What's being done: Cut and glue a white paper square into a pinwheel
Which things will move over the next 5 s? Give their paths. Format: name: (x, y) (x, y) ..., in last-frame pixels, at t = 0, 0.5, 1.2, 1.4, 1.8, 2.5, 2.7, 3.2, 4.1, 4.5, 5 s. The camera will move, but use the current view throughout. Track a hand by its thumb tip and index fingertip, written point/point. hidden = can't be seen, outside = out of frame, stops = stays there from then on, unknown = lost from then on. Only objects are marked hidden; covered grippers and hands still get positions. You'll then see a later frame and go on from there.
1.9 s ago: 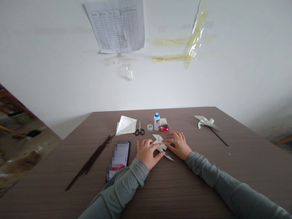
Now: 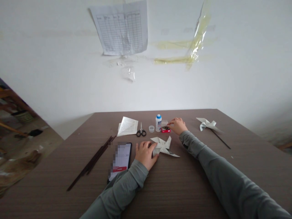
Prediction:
small metal thumbtack: hidden hidden hidden hidden hidden hidden hidden hidden (169, 125) (167, 127) (165, 143)
right hand: (167, 125)/(166, 126) (166, 128)/(166, 128) (167, 127)/(166, 127) (167, 127)/(166, 128) (168, 127)/(166, 128) (168, 128)/(166, 129) (166, 129)/(165, 129) (166, 130)/(166, 130) (169, 126)/(167, 128) (167, 127)/(166, 130) (163, 143)/(164, 145)

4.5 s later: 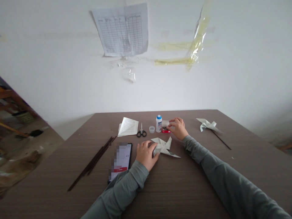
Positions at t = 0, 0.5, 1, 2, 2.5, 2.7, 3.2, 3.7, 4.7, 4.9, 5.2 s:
small metal thumbtack: (167, 127) (166, 143) (164, 148) (163, 147) (162, 147) (163, 147) (162, 147) (163, 147) hidden hidden hidden
left hand: (156, 154)/(158, 145) (158, 150)/(161, 147) (160, 151)/(163, 150) (159, 149)/(161, 148) (159, 147)/(161, 147) (159, 147)/(161, 147) (158, 147)/(161, 147) (158, 147)/(161, 147) (158, 147)/(158, 148) (157, 146)/(158, 146) (155, 145)/(157, 144)
right hand: (167, 127)/(166, 130) (164, 143)/(165, 146) (161, 149)/(164, 151) (162, 148)/(162, 148) (161, 147)/(162, 148) (161, 147)/(163, 148) (161, 147)/(162, 148) (162, 146)/(163, 147) (167, 145)/(168, 146) (167, 144)/(169, 145) (165, 145)/(168, 147)

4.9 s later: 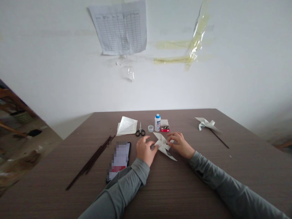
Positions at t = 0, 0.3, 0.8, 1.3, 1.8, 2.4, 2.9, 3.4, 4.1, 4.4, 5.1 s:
left hand: (155, 145)/(156, 145) (153, 144)/(155, 143) (156, 145)/(156, 143) (157, 146)/(157, 147) (157, 146)/(158, 146) (158, 148)/(159, 148) (159, 150)/(160, 149) stops
right hand: (165, 143)/(167, 145) (163, 144)/(166, 146) (163, 146)/(165, 147) (162, 147)/(163, 147) (161, 146)/(163, 146) (163, 146)/(165, 141) (163, 148)/(160, 136) (162, 149)/(161, 141) (163, 149)/(162, 146) stops

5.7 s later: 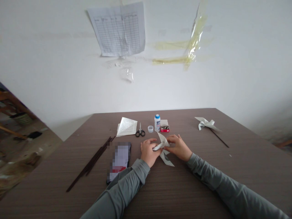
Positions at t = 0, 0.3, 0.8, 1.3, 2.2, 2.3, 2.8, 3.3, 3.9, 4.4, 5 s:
black smartphone: (120, 162) (120, 162) (120, 162) (120, 162) (120, 162) (120, 162) (120, 162) (120, 162) (120, 162) (123, 163) (129, 165)
left hand: (159, 150)/(161, 150) (159, 149)/(161, 150) (159, 149)/(161, 150) (159, 149)/(161, 150) (158, 150)/(157, 145) (157, 151)/(156, 145) (157, 154)/(155, 146) (157, 155)/(155, 146) (157, 154)/(156, 144) (118, 139)/(121, 139) (111, 142)/(113, 144)
right hand: (163, 148)/(162, 145) (163, 149)/(162, 145) (162, 148)/(162, 145) (163, 149)/(161, 144) (165, 145)/(163, 140) (165, 144)/(164, 140) (164, 144)/(162, 138) (170, 145)/(167, 138) (172, 152)/(169, 138) stops

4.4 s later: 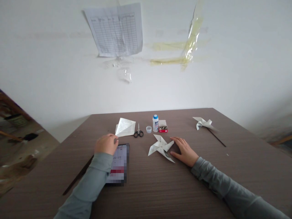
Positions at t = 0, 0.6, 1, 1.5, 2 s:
thin dark brown stick: hidden hidden hidden (109, 142) (129, 139)
left hand: (115, 140)/(118, 141) (107, 144)/(110, 146) (108, 145)/(109, 148) (107, 143)/(108, 144) (132, 141)/(133, 143)

